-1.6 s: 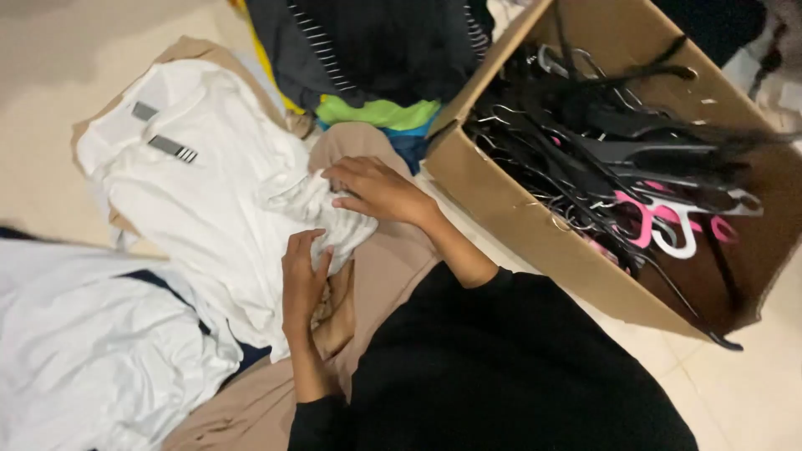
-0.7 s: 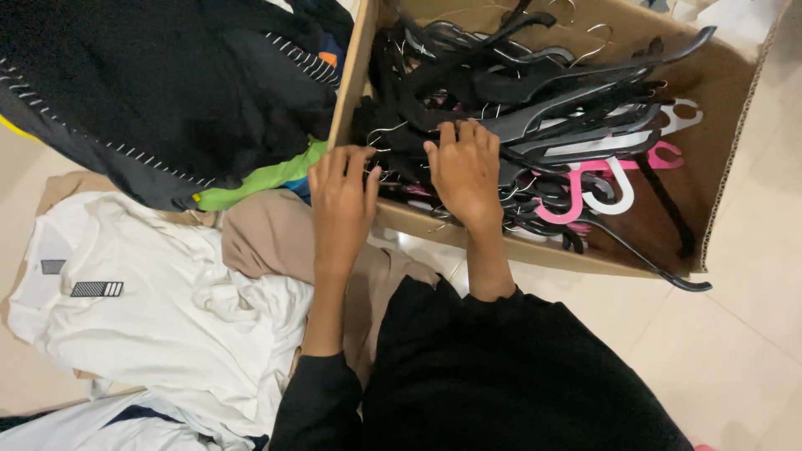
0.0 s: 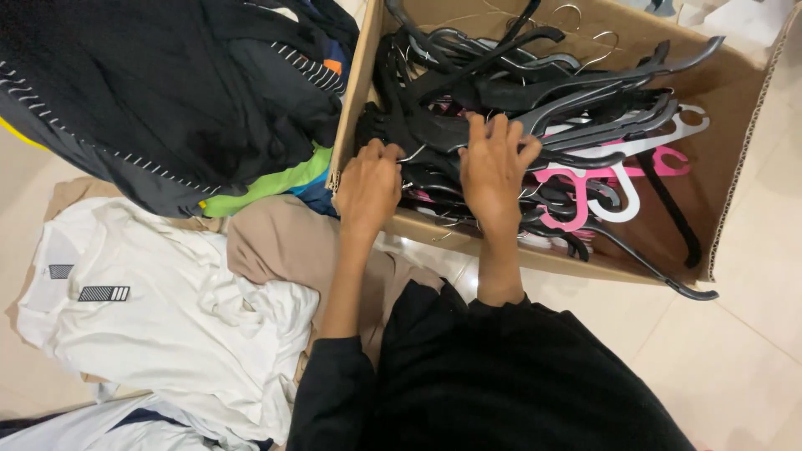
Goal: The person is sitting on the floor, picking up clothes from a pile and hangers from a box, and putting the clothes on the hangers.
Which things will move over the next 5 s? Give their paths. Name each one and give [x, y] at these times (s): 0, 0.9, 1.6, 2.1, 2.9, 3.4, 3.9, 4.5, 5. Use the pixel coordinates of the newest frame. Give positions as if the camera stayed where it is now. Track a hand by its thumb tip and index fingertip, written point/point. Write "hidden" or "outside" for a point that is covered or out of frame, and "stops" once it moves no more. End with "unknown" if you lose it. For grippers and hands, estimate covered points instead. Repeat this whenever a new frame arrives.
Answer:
black plastic hanger with metal hook: [445, 132] [477, 141] [440, 147] [261, 286] [194, 448] [193, 387] [208, 400] [276, 424] [255, 426]
plain white long-sleeved shirt: [182, 316] [182, 316] [182, 316] [182, 316] [182, 316] [182, 316] [219, 339] [214, 348] [208, 369]
left hand: [395, 171]/[396, 159] [399, 149]/[400, 128] [334, 179]/[324, 149] [216, 367]/[193, 314] outside outside [277, 428]/[264, 420] outside outside
right hand: [465, 155]/[471, 120] [501, 163]/[507, 147] [482, 176]/[483, 155] [314, 281]/[302, 263] [226, 402]/[230, 394] [229, 364]/[224, 353] [243, 374]/[228, 366] [294, 390]/[272, 393] [269, 414]/[256, 414]

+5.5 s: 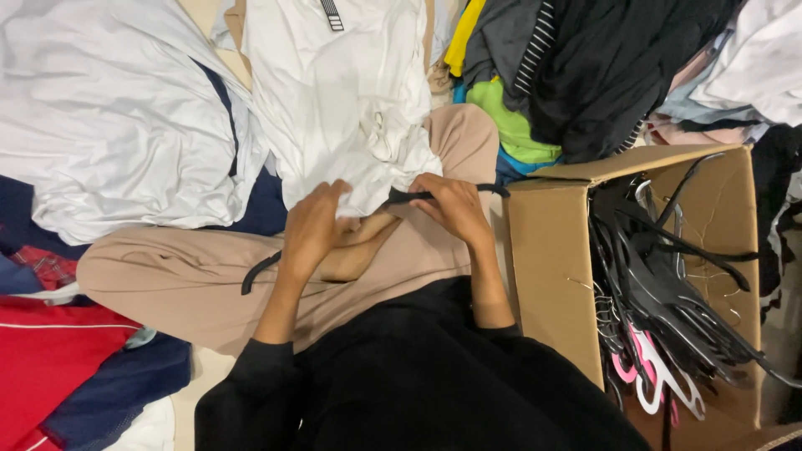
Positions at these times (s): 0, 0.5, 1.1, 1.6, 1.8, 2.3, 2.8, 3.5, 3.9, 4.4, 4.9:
black plastic hanger with metal hook: [391, 198] [362, 176] [375, 189] [380, 140] [379, 134] [379, 128] [376, 125] [375, 120] [381, 116] [372, 117] [369, 122]
plain white long-sleeved shirt: [345, 106] [352, 116] [348, 114] [350, 110] [351, 113] [357, 131] [357, 129] [360, 145] [366, 150] [360, 156] [356, 151]
left hand: [347, 225]/[349, 193] [413, 238]/[415, 223] [405, 237]/[412, 223] [318, 200]/[326, 176] [325, 210]/[340, 187] [382, 190]/[370, 177] [407, 191]/[401, 196] [328, 149]/[321, 152] [303, 171]/[297, 168] [319, 219]/[315, 210] [380, 182]/[374, 186]
right hand: [418, 206]/[414, 194] [414, 183]/[416, 163] [439, 171]/[450, 166] [437, 172]/[465, 132] [436, 170]/[463, 133] [422, 177]/[440, 138] [423, 178]/[435, 138] [422, 172]/[442, 134] [440, 162]/[462, 124] [423, 166]/[442, 129] [424, 174]/[433, 140]

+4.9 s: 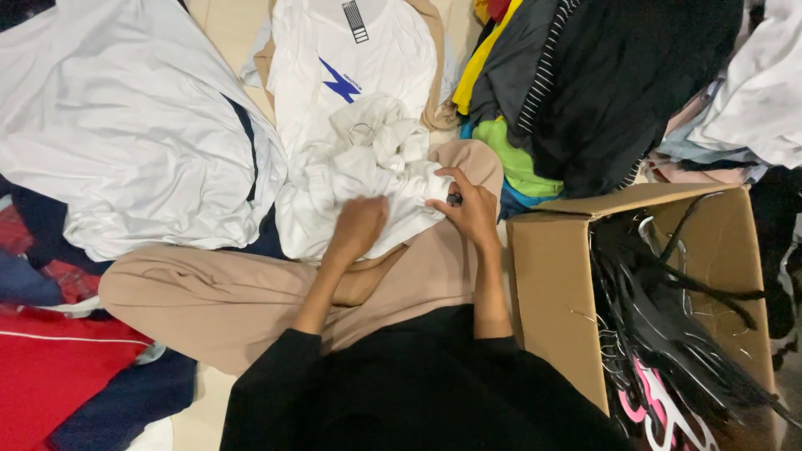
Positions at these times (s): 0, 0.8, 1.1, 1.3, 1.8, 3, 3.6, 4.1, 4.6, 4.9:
black plastic hanger with metal hook: [380, 157] [384, 155] [403, 140] [399, 139] [394, 140] [399, 140] [399, 141] [393, 134] [377, 146] [366, 157]
plain white long-sleeved shirt: [363, 183] [370, 187] [371, 166] [368, 177] [369, 175] [368, 176] [370, 173] [367, 176] [370, 177] [356, 177]
left hand: [387, 212]/[381, 216] [294, 192]/[291, 194] [216, 215]/[211, 218] [228, 223]/[229, 226] [282, 201]/[270, 197] [266, 202]/[265, 211] [278, 199]/[271, 210] [286, 229]/[274, 238] [327, 183]/[330, 182] [394, 212]/[393, 213]
right hand: [429, 206]/[439, 175] [447, 203]/[454, 185] [476, 193]/[485, 180] [470, 190]/[479, 178] [466, 194]/[474, 181] [471, 191]/[479, 178] [469, 192]/[477, 179] [463, 185]/[469, 173] [446, 192]/[453, 178] [438, 187]/[447, 176]

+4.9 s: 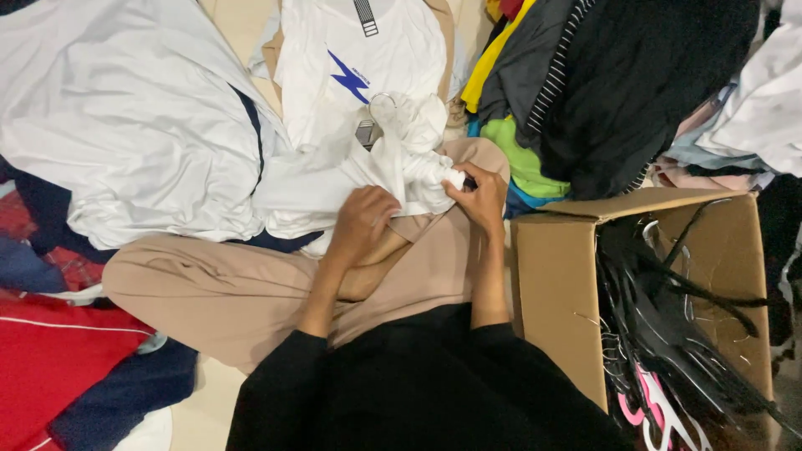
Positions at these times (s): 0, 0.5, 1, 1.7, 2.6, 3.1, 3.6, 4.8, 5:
black plastic hanger with metal hook: [373, 153] [358, 169] [335, 177] [328, 168] [339, 160] [341, 148] [374, 171] [411, 140] [413, 136]
plain white long-sleeved shirt: [363, 173] [360, 176] [379, 173] [385, 181] [391, 192] [391, 188] [387, 199] [390, 190] [388, 190]
left hand: [401, 208]/[400, 210] [369, 162]/[369, 170] [361, 168]/[355, 166] [344, 166]/[333, 181] [355, 153]/[346, 175] [342, 142]/[334, 161] [385, 177]/[367, 177] [286, 170]/[292, 171] [265, 170]/[279, 196]
right hand: [444, 185]/[454, 174] [441, 193]/[445, 183] [492, 164]/[490, 158] [467, 168]/[467, 149] [448, 169]/[468, 157] [464, 208]/[461, 206] [408, 179]/[402, 168] [424, 136]/[431, 142] [425, 139]/[433, 137]

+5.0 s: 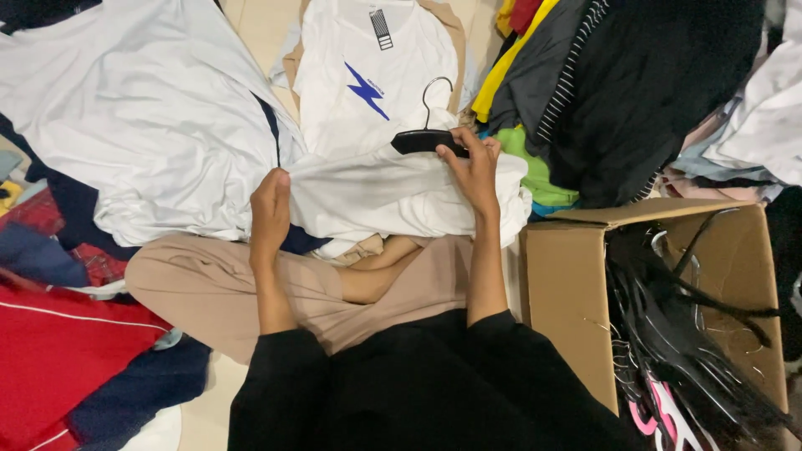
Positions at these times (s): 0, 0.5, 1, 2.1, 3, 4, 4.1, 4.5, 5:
black plastic hanger with metal hook: [425, 142] [425, 130] [387, 160] [359, 158] [357, 156] [405, 141] [408, 138] [416, 134] [395, 148]
plain white long-sleeved shirt: [399, 194] [396, 188] [398, 198] [415, 193] [406, 196] [398, 198] [397, 194] [390, 191] [391, 202]
left hand: [280, 172]/[292, 197] [277, 176]/[276, 192] [367, 176]/[352, 179] [330, 175]/[313, 187] [331, 172]/[315, 183] [312, 177]/[308, 187] [299, 169]/[301, 169] [259, 170]/[270, 166] [319, 178]/[312, 175]
right hand: [436, 145]/[444, 143] [443, 136]/[447, 135] [401, 163]/[407, 154] [506, 136]/[479, 129] [456, 154]/[452, 142] [446, 150]/[449, 151] [448, 147]/[452, 150] [457, 145]/[458, 147] [438, 152]/[443, 152]

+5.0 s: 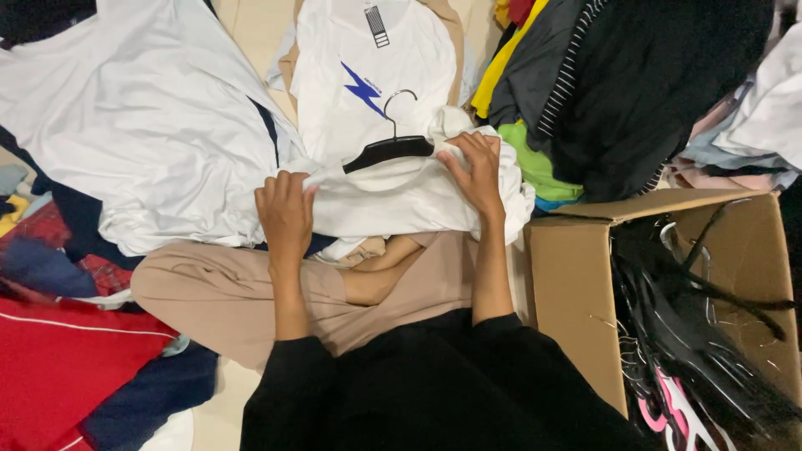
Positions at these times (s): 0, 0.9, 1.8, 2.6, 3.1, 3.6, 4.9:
black plastic hanger with metal hook: [392, 149] [230, 160] outside outside outside stops
plain white long-sleeved shirt: [391, 203] [280, 217] [70, 113] [110, 99] [101, 100] [112, 117] [68, 131]
left hand: [318, 182]/[311, 179] [130, 239]/[93, 247] outside outside [9, 150]/outside [44, 176]/[31, 165] [41, 260]/[36, 244]
right hand: [436, 151]/[442, 150] [344, 130]/[356, 123] outside outside [187, 37]/[221, 37] [261, 142]/[279, 122] [212, 189]/[209, 160]

